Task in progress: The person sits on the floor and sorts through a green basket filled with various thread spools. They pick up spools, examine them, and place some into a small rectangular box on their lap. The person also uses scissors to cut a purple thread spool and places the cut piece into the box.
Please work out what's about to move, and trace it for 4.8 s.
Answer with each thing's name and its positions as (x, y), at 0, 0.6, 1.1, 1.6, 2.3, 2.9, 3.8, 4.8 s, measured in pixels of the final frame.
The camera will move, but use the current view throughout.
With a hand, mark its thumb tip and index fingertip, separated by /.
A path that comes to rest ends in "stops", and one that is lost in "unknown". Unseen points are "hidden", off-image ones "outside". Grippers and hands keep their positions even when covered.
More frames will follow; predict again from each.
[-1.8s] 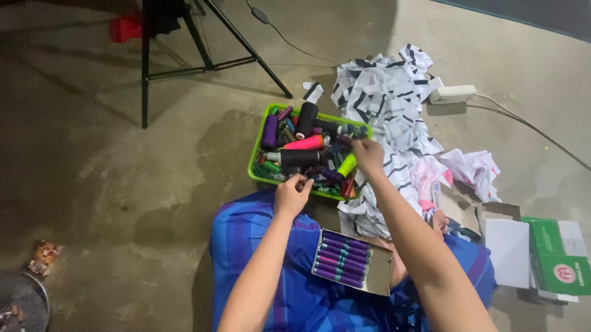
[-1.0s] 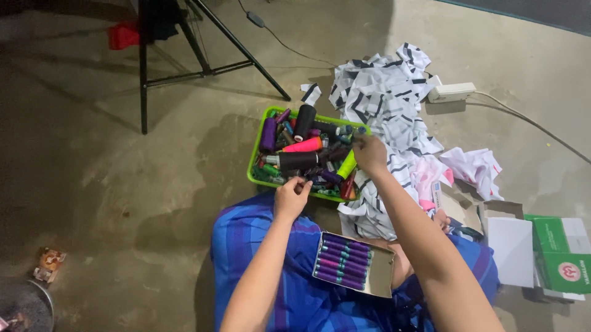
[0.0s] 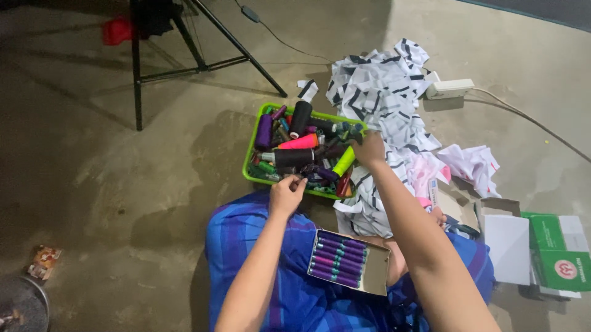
neon yellow thread cone: (344, 161) (344, 161) (328, 163) (331, 156) stops
dark brown thread spool: (336, 149) (334, 145) (314, 143) stops
right hand: (352, 141)/(365, 132) (344, 142)/(351, 129) (320, 144)/(315, 135) (365, 134)/(363, 131) (352, 144)/(350, 140) (365, 141)/(365, 138) (350, 160)/(350, 156) (377, 158)/(377, 153)

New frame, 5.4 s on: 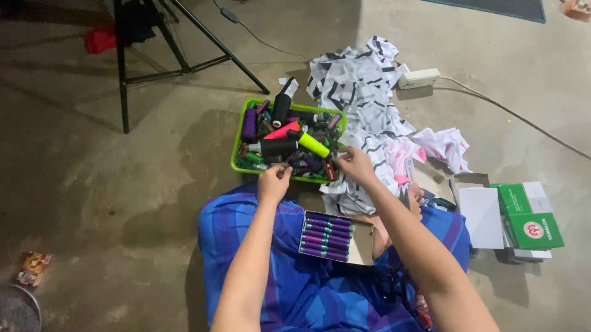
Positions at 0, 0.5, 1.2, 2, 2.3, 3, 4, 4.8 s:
white fabric with black stripes: (368, 172) (368, 172) (368, 172) (368, 172) (368, 172) (370, 169) (378, 168) (377, 164)
left hand: (291, 168)/(287, 172) (290, 169)/(286, 172) (290, 168)/(287, 173) (290, 168)/(286, 173) (290, 169)/(286, 174) (290, 169)/(287, 174) (290, 169)/(287, 175) (302, 174)/(292, 170)
right hand: (335, 160)/(336, 151) (322, 165)/(327, 159) (319, 158)/(330, 149) (308, 181)/(312, 169) (319, 167)/(321, 158) (355, 174)/(356, 158) (349, 177)/(351, 177) (324, 158)/(326, 155)

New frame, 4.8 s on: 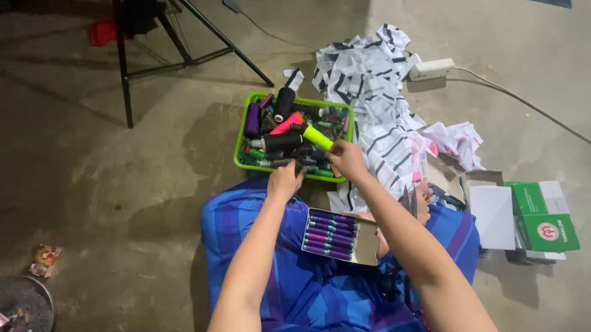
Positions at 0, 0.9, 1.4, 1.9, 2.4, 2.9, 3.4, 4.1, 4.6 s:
large black thread cone: (281, 142) (281, 142) (281, 142) (281, 142) (281, 142) (280, 145) (322, 114) (323, 121) (323, 121)
slim grey thread spool: (281, 163) (301, 165) (284, 164) (284, 164) (283, 165) (283, 165) (283, 165) (283, 165) hidden
left hand: (305, 171)/(295, 166) (302, 170)/(304, 164) (300, 168)/(301, 165) (284, 163)/(286, 161) (272, 163)/(269, 158) (272, 168)/(260, 157) (272, 167)/(261, 157) (274, 168)/(257, 153) (273, 165)/(264, 155)
right hand: (328, 155)/(330, 151) (312, 173)/(311, 167) (307, 173)/(306, 163) (322, 156)/(322, 144) (299, 169)/(299, 164) (292, 154)/(292, 135) (324, 128)/(337, 113) (323, 129)/(319, 119) (284, 166)/(281, 150)

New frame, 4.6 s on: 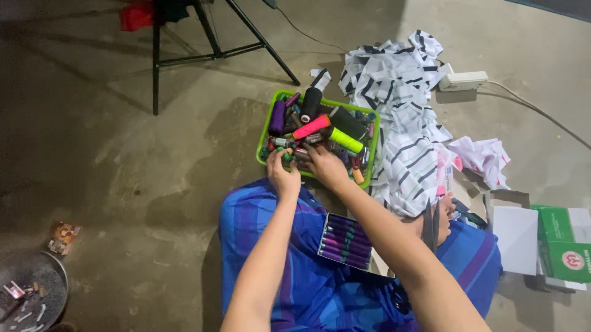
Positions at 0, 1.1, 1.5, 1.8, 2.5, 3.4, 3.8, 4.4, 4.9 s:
small green thread spool: (287, 157) (341, 159) (349, 160) stops
left hand: (295, 162)/(288, 151) (314, 169)/(301, 154) (315, 167)/(308, 159) (312, 155)/(307, 147) (304, 147)/(301, 145) (290, 159)/(293, 153) (301, 139)/(302, 134) (305, 164)/(296, 154) (297, 160)/(296, 151)
right hand: (306, 164)/(305, 148) (337, 166)/(341, 150) (350, 168)/(355, 152) (354, 184)/(358, 171) (376, 197)/(375, 187) (397, 186)/(398, 176) (397, 196)/(394, 188) stops

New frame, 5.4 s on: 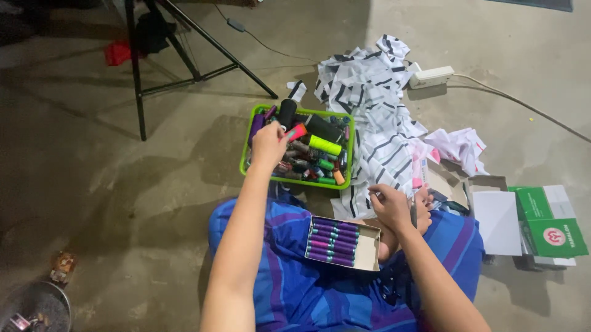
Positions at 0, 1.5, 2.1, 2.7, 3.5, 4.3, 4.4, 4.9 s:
slim purple thread spool: hidden hidden hidden hidden (264, 168) (366, 205) (369, 205) (387, 212)
left hand: (286, 138)/(281, 138) (283, 155)/(282, 156) (281, 169)/(273, 167) (282, 171)/(280, 168) (259, 170)/(258, 166) (362, 223)/(360, 191) (365, 220)/(367, 210) (375, 261)/(381, 262)
right hand: (372, 196)/(369, 189) (371, 195)/(368, 189) (371, 195)/(368, 190) (371, 195)/(368, 190) (369, 195)/(367, 190) (375, 212)/(374, 200) (379, 213)/(378, 203) (403, 222)/(397, 211)

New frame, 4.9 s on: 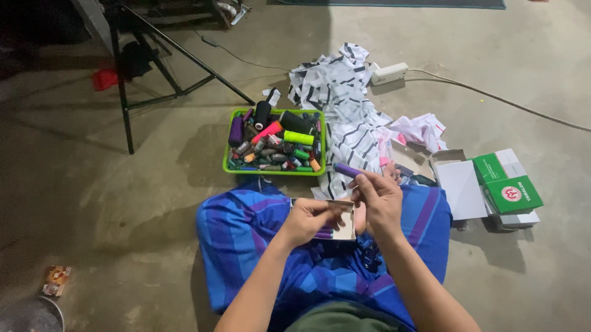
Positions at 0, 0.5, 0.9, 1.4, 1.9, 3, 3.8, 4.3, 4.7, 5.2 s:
slim purple thread spool: (348, 171) (338, 182) (336, 186) (337, 186) (338, 184) (330, 194) (318, 183) stops
left hand: (341, 211)/(346, 211) (333, 185)/(325, 169) (336, 193)/(329, 169) (333, 201)/(329, 173) (326, 209)/(318, 176) (330, 202)/(330, 184) (317, 189)/(314, 177) (317, 192)/(315, 174) (317, 194)/(315, 178) (313, 190)/(311, 179)
right hand: (361, 176)/(356, 169) (343, 193)/(346, 180) (341, 195)/(345, 184) (348, 192)/(342, 187) (345, 190)/(343, 183) (343, 191)/(337, 195) (375, 254)/(390, 245) (383, 251)/(391, 242) (361, 259)/(377, 230) (377, 264)/(385, 224)

